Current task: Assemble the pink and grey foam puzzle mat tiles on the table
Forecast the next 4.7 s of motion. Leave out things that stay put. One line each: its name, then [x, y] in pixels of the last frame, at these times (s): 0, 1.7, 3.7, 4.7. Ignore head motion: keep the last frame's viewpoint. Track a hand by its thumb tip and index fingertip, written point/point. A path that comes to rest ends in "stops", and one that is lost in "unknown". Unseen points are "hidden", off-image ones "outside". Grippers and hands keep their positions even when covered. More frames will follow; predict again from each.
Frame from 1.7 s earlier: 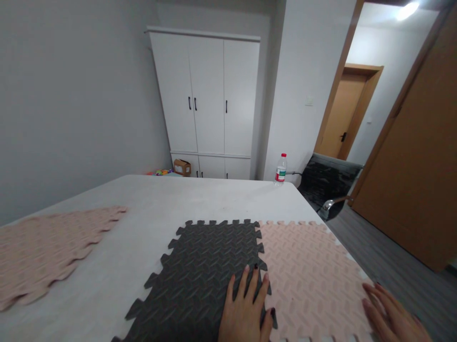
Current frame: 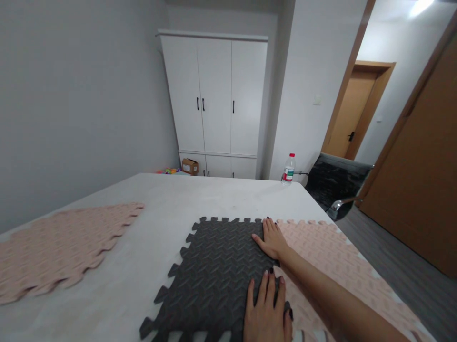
grey foam puzzle tile: [220, 266] [230, 256] stops
pink foam puzzle tile: [63, 241] [123, 194] [290, 202] [289, 203]
left hand: [276, 315]/[286, 281] [99, 214]/[95, 218] [281, 221]/[293, 218] [296, 233]/[289, 220]
right hand: [253, 234]/[264, 221] [284, 210]/[274, 210] [306, 207]/[308, 203] [302, 207]/[312, 203]

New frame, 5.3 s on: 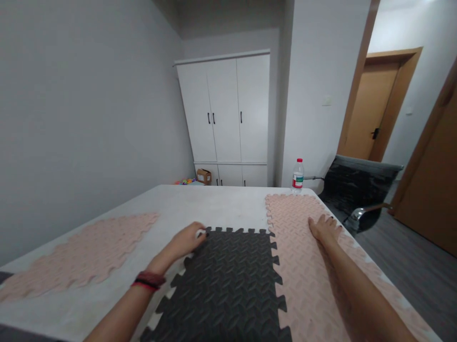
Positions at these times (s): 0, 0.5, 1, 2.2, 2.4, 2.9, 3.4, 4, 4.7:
pink foam puzzle tile: [91, 249] hidden hidden [243, 209] [243, 209] [244, 209] [240, 206] [241, 208] [242, 210]
right hand: [311, 219]/[324, 216] [312, 219]/[323, 216] [312, 218]/[321, 216] [310, 216]/[317, 217] [310, 217]/[317, 218] [296, 216]/[301, 209] [245, 220]/[251, 211] [254, 209]/[260, 202] [257, 201]/[263, 196]

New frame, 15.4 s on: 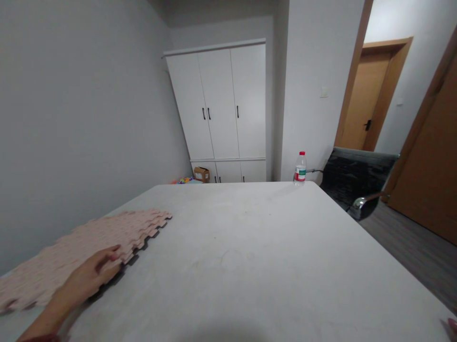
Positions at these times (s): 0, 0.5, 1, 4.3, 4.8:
grey foam puzzle tile: [132, 258] [138, 269] stops
pink foam puzzle tile: [87, 249] [169, 237] [276, 221] hidden hidden

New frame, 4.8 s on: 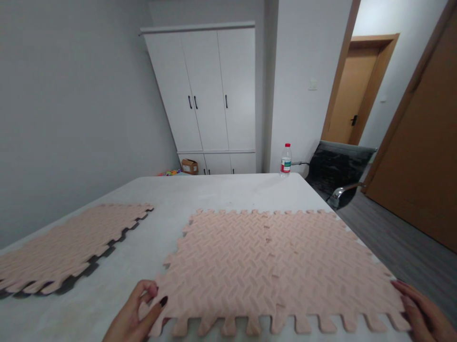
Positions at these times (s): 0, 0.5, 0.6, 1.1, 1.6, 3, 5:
pink foam puzzle tile: [77, 239] [77, 239] [77, 239] [77, 239] [77, 239] [77, 239] [166, 180]
left hand: [168, 296]/[154, 299] [172, 295]/[161, 295] [172, 295]/[159, 299] [256, 287]/[262, 264] [274, 289]/[272, 264] [275, 293]/[269, 266] [151, 199]/[147, 199]

